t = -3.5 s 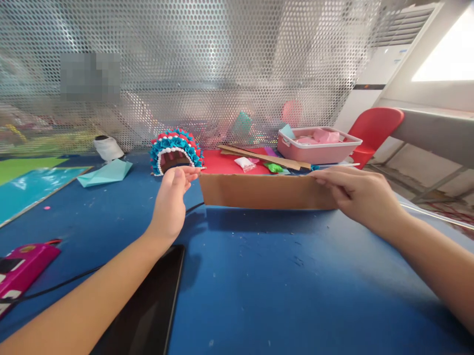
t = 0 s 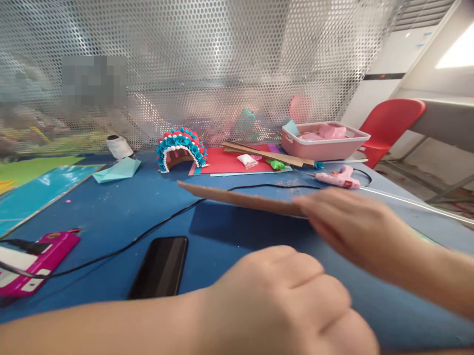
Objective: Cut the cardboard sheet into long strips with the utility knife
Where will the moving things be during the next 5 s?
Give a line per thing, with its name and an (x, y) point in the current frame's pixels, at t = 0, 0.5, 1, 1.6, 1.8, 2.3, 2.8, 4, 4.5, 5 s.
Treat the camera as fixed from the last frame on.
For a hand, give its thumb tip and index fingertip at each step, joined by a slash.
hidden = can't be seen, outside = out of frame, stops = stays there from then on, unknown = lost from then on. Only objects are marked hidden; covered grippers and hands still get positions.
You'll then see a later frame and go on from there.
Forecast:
wide brown cardboard sheet: (259, 202) (283, 251) (298, 254) (291, 257) stops
green and black utility knife: (424, 237) (424, 237) (317, 212) (237, 193) (238, 194) (238, 195) (240, 196) hidden hidden hidden
left hand: (331, 321)/(326, 329) (239, 277)/(226, 222) (247, 258)/(241, 221) (242, 253)/(231, 217) (243, 255)/(227, 216) (242, 254)/(227, 214) (243, 250)/(227, 213) (238, 245)/(225, 216) (237, 239)/(226, 215) (236, 239)/(226, 216)
right hand: (316, 219)/(289, 210) (368, 232)/(358, 194) unknown

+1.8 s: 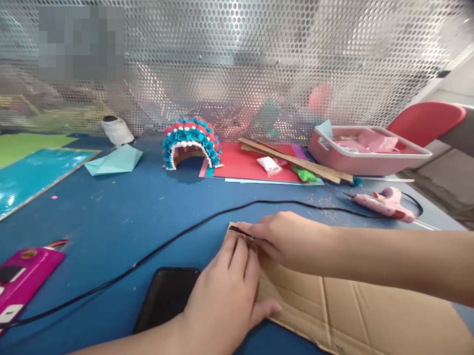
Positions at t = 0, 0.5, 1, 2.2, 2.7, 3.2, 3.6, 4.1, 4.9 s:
left hand: (277, 310)/(253, 246) (276, 308)/(253, 244) (276, 303)/(256, 245) (271, 294)/(252, 247) (270, 289)/(253, 247) stops
right hand: (258, 243)/(234, 226) (261, 248)/(234, 227) (262, 251)/(233, 225) (269, 254)/(236, 233) (276, 252)/(241, 233) unknown

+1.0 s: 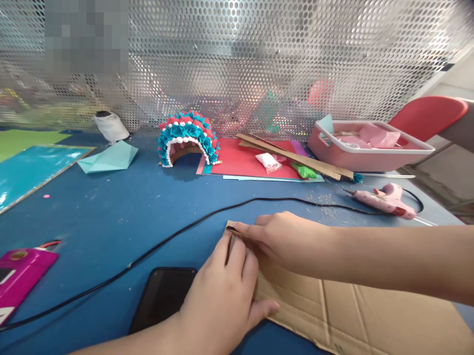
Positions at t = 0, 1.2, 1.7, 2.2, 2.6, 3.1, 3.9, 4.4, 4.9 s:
wide brown cardboard sheet: (330, 307) (330, 307) (330, 307) (330, 307) (330, 307) (330, 307) (330, 307) (330, 307) (321, 282)
green and black utility knife: (296, 251) hidden hidden hidden hidden hidden hidden (417, 321) outside
left hand: (275, 303)/(254, 245) (269, 294)/(249, 247) (268, 289)/(251, 247) (269, 291)/(251, 248) (269, 290)/(251, 247) (270, 291)/(251, 248) (269, 290)/(253, 250) (272, 293)/(254, 251) (342, 340)/(312, 272)
right hand: (260, 250)/(230, 224) (267, 254)/(234, 233) (274, 252)/(239, 233) unknown

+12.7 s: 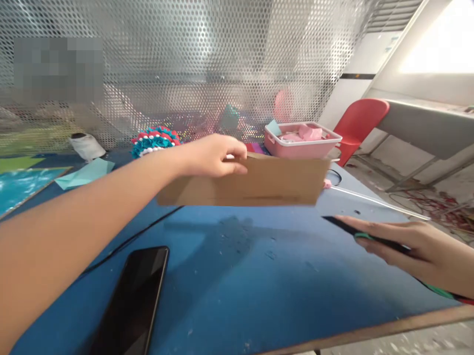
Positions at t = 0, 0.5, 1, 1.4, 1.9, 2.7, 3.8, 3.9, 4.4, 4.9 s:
wide brown cardboard sheet: (244, 180) (265, 205) (222, 190) (241, 186) (242, 188) (228, 190) (226, 191) (225, 193) (228, 188) (222, 186)
green and black utility knife: (389, 248) (350, 227) stops
left hand: (244, 172)/(240, 169) (242, 176)/(241, 161) (207, 125)/(211, 126) (227, 135)/(229, 136) (230, 140)/(231, 141) (216, 135)/(214, 131) (223, 145)/(227, 148) (222, 145)/(226, 146) (220, 142)/(225, 145) (209, 136)/(213, 132)
right hand: (354, 239)/(330, 222) (309, 141)/(291, 157) (234, 98)/(231, 115) (242, 85)/(233, 101) (240, 87)/(231, 102) (228, 104)/(220, 111) (234, 96)/(231, 106) (235, 99)/(228, 106) (231, 109)/(224, 113) (224, 114)/(217, 118)

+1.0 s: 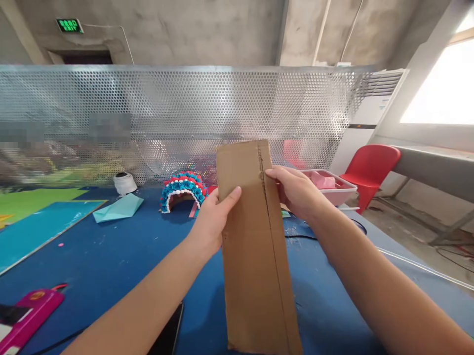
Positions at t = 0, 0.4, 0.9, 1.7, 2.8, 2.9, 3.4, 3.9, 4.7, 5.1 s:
wide brown cardboard sheet: (253, 242) (272, 241) (273, 243) (260, 243) (259, 244) (256, 245) (261, 242) (254, 239) (247, 231) (237, 228)
left hand: (244, 186)/(244, 183) (261, 196)/(259, 192) (263, 200)/(260, 196) (249, 193)/(245, 186) (256, 202)/(256, 202) (254, 201)/(255, 199) (253, 200)/(254, 198) (243, 193)/(244, 186) (235, 188)/(241, 188) (228, 182)/(231, 181)
right hand: (264, 167)/(262, 177) (271, 159)/(263, 168) (270, 161)/(261, 168) (260, 171)/(253, 174) (265, 166)/(261, 170) (265, 167)/(259, 170) (264, 176)/(256, 177) (258, 180)/(251, 180) (252, 192)/(239, 190) (246, 199)/(234, 197)

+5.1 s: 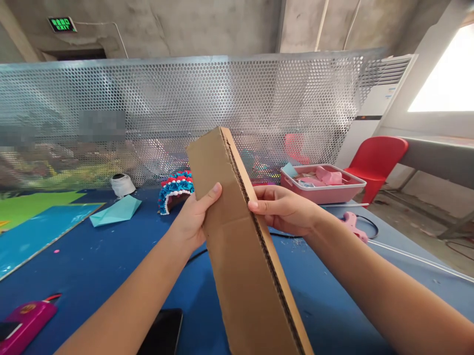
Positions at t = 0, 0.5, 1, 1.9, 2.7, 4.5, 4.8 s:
wide brown cardboard sheet: (237, 237) (269, 268) (291, 295) (289, 274) (290, 279) (260, 207) (271, 244)
green and black utility knife: hidden (406, 299) (406, 299) (332, 301) (287, 312) hidden (384, 314)
left hand: (226, 183)/(229, 182) (227, 284)/(239, 257) (215, 288)/(227, 295) (222, 292)/(223, 289) (224, 300)/(225, 303) (240, 247)/(237, 253) (262, 262)/(253, 269)
right hand: (247, 204)/(233, 201) (270, 298)/(270, 301) (397, 302)/(398, 281) (341, 315)/(280, 298) (299, 336)/(257, 306) unknown

